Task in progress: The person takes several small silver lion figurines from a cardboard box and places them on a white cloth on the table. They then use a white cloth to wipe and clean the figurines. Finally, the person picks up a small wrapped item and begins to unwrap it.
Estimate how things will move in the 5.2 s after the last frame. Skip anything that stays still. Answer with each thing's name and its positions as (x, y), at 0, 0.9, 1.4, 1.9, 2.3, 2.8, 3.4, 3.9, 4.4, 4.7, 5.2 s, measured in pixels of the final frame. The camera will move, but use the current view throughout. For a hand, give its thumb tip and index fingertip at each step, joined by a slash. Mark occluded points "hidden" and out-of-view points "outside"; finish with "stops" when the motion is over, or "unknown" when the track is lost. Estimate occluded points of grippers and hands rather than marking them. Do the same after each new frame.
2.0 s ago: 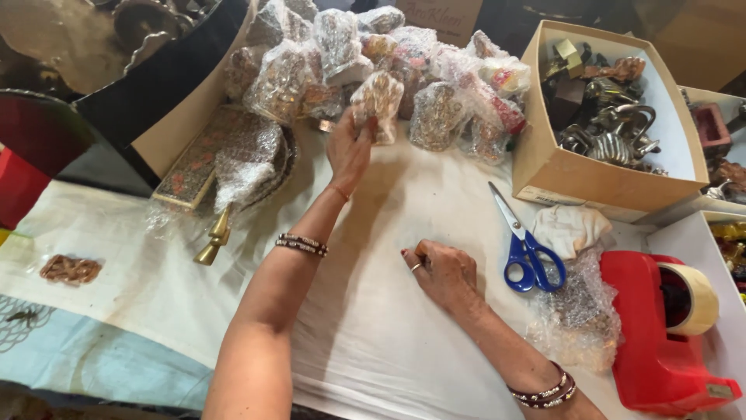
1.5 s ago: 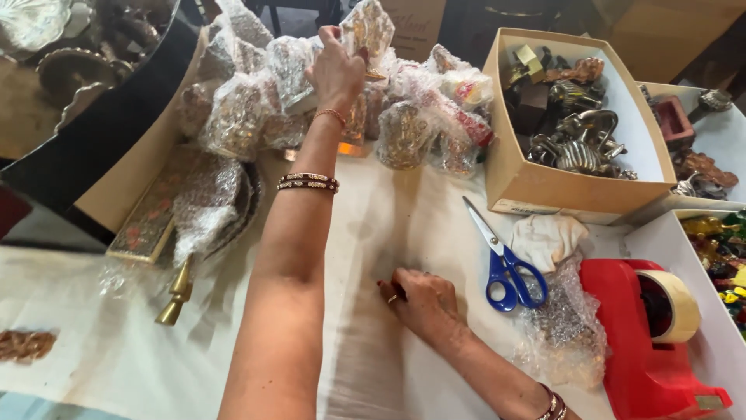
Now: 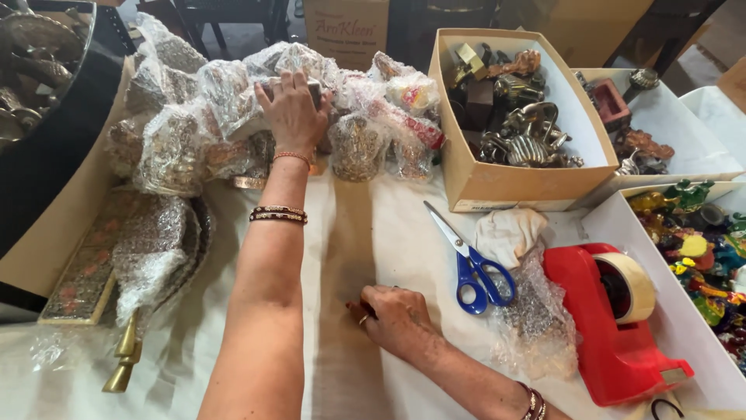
silver lion figurine: (530, 142) (530, 142) (530, 142) (530, 142) (530, 142) (530, 142) (514, 130) (517, 120) (539, 127) (419, 219) (367, 265)
left hand: (328, 93)/(297, 69) (369, 229)/(365, 198) (368, 258)/(358, 226) (367, 268)/(357, 236) (370, 275)/(364, 253) (372, 278)/(367, 257) (373, 280)/(367, 259) (374, 280)/(367, 260) (377, 277)/(371, 256) (385, 272)/(356, 228) (369, 266)/(345, 222)
right hand: (354, 306)/(372, 310) (351, 301)/(370, 306) (348, 306)/(363, 301) (388, 394)/(382, 363) (494, 342)/(495, 324) (525, 135)/(547, 111) (499, 135)/(538, 102) (514, 131)/(550, 100) (539, 123)/(572, 87) (425, 214)/(415, 180) (382, 279)/(355, 244)

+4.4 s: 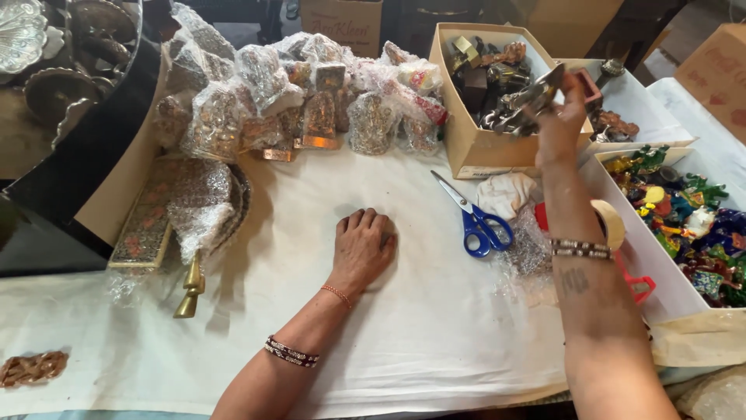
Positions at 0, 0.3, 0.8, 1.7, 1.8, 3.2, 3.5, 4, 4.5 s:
silver lion figurine: (530, 100) (433, 177) (388, 218) (409, 219) (408, 220) (399, 224) stops
silver lion figurine: hidden (518, 105) (518, 105) (518, 105) (518, 104) (434, 145) (369, 184) (345, 188) (345, 183)
left hand: (391, 239)/(385, 220) (399, 232)/(374, 193) (386, 225)/(366, 185) (384, 212)/(385, 201) (385, 213)/(386, 202) (354, 202)/(352, 185) (341, 203)/(331, 182) (353, 208)/(338, 181) (358, 208)/(342, 186)
right hand: (529, 101)/(556, 70) (434, 180)/(426, 149) (397, 237)/(374, 205) (514, 125)/(536, 96) (508, 124)/(534, 82) (457, 145)/(450, 120) (383, 185)/(361, 168) (385, 184)/(335, 173) (378, 187)/(367, 170)

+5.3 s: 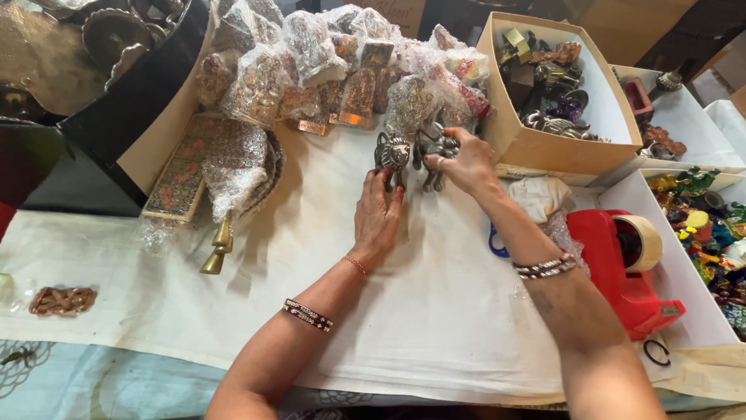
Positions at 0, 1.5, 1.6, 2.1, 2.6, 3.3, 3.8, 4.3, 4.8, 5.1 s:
silver lion figurine: (393, 156) (406, 149) (406, 153) (408, 153) (406, 155) (407, 156) (407, 156) (407, 153) (413, 152) (413, 152)
silver lion figurine: (556, 125) (556, 125) (556, 125) (556, 125) (556, 125) (556, 126) (548, 127) (561, 99) (597, 82) (500, 164)
left hand: (400, 188)/(388, 168) (413, 158)/(395, 133) (417, 161)/(394, 135) (402, 157)/(389, 140) (400, 158)/(392, 143) (403, 157)/(395, 143) (404, 157)/(395, 142) (404, 154)/(395, 140) stops
right hand: (427, 163)/(447, 131) (421, 174)/(437, 152) (424, 179)/(439, 153) (513, 114)/(520, 97) (529, 144)/(534, 123) (530, 150)/(534, 107) (531, 146)/(530, 117) (539, 110)/(565, 83) (608, 90)/(631, 81) (510, 167)/(519, 150)

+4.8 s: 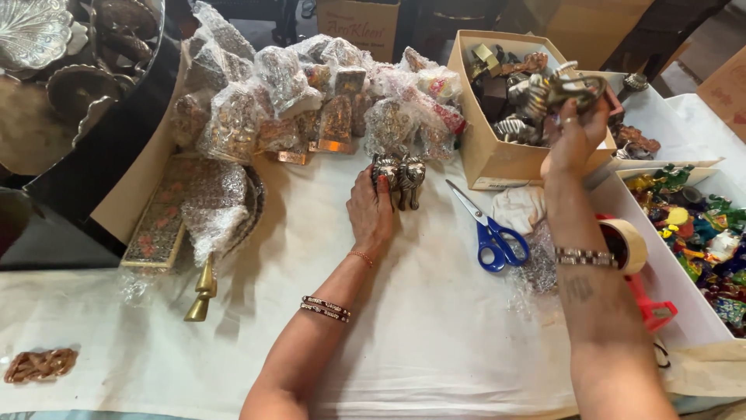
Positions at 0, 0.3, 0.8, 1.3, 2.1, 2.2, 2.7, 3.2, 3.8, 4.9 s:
silver lion figurine: (411, 178) (411, 178) (411, 178) (411, 178) (411, 178) (411, 178) (411, 178) (411, 178) (414, 178) (438, 171)
silver lion figurine: (557, 93) (472, 182) (446, 220) (438, 224) (333, 172) (336, 172) (360, 184) (360, 183) (357, 176) (363, 178)
left hand: (382, 179)/(372, 164) (382, 179)/(372, 165) (427, 214)/(413, 187) (448, 247)/(428, 211) (344, 168)/(315, 156) (353, 169)/(324, 158) (372, 194)/(349, 165) (363, 196)/(344, 163) (365, 186)/(348, 160) (370, 188)/(351, 161)
right hand: (570, 99)/(592, 88) (484, 183)/(491, 164) (447, 223)/(454, 198) (454, 214)/(453, 195) (437, 226)/(435, 207) (434, 227)/(433, 209) (432, 231)/(429, 220) (432, 235)/(429, 226) (401, 194)/(426, 159) (390, 195)/(382, 161)

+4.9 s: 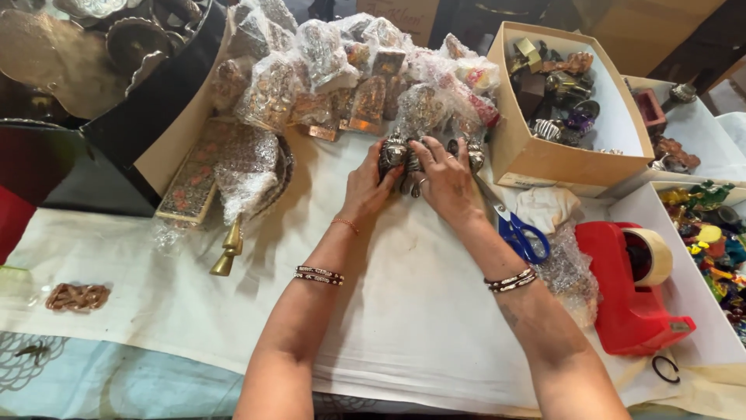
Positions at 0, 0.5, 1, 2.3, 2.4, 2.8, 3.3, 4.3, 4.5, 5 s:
silver lion figurine: (469, 156) (472, 158) (465, 165) (461, 170) stops
silver lion figurine: (416, 166) (438, 167) stops
silver lion figurine: (394, 155) (414, 164) (402, 157) (408, 165) stops
silver lion figurine: (547, 131) (547, 131) (547, 131) (547, 131) (547, 131) (542, 133) (540, 135) (546, 129) (562, 104) (511, 184)
left hand: (399, 167)/(384, 138) (420, 178)/(403, 147) (408, 169)/(390, 141) (387, 173)/(381, 148) (388, 175)/(382, 149) (387, 174)/(382, 150) (389, 176)/(384, 152) (388, 161)/(383, 151) stops
right hand: (417, 177)/(414, 141) (443, 176)/(432, 145) (476, 163)/(485, 149) (550, 135)/(549, 129) (547, 144)/(545, 137) (544, 147)/(541, 122) (531, 161)/(535, 120) (529, 136)/(546, 118) (565, 101)/(581, 83) (535, 176)/(545, 163)

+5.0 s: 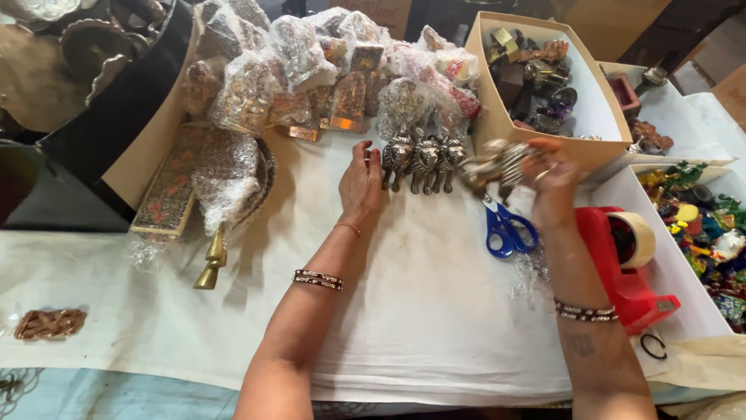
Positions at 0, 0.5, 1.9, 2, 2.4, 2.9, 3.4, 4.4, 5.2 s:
silver lion figurine: (504, 167) (459, 198) (448, 215) (449, 216) (448, 213) (424, 217) (368, 158) (370, 151) (374, 148)
left hand: (375, 151)/(369, 143) (402, 162)/(396, 144) (448, 228)/(446, 189) (460, 240)/(451, 191) (459, 223)/(452, 186) (425, 226)/(421, 192) (378, 172)/(370, 132) (372, 171)/(358, 144) (378, 175)/(356, 137)
right hand: (525, 158)/(534, 145) (470, 199)/(478, 179) (478, 208)/(466, 209) (481, 209)/(464, 210) (483, 202)/(458, 210) (466, 195)/(446, 210) (459, 195)/(445, 212) (450, 197)/(443, 211) (446, 197)/(444, 204)

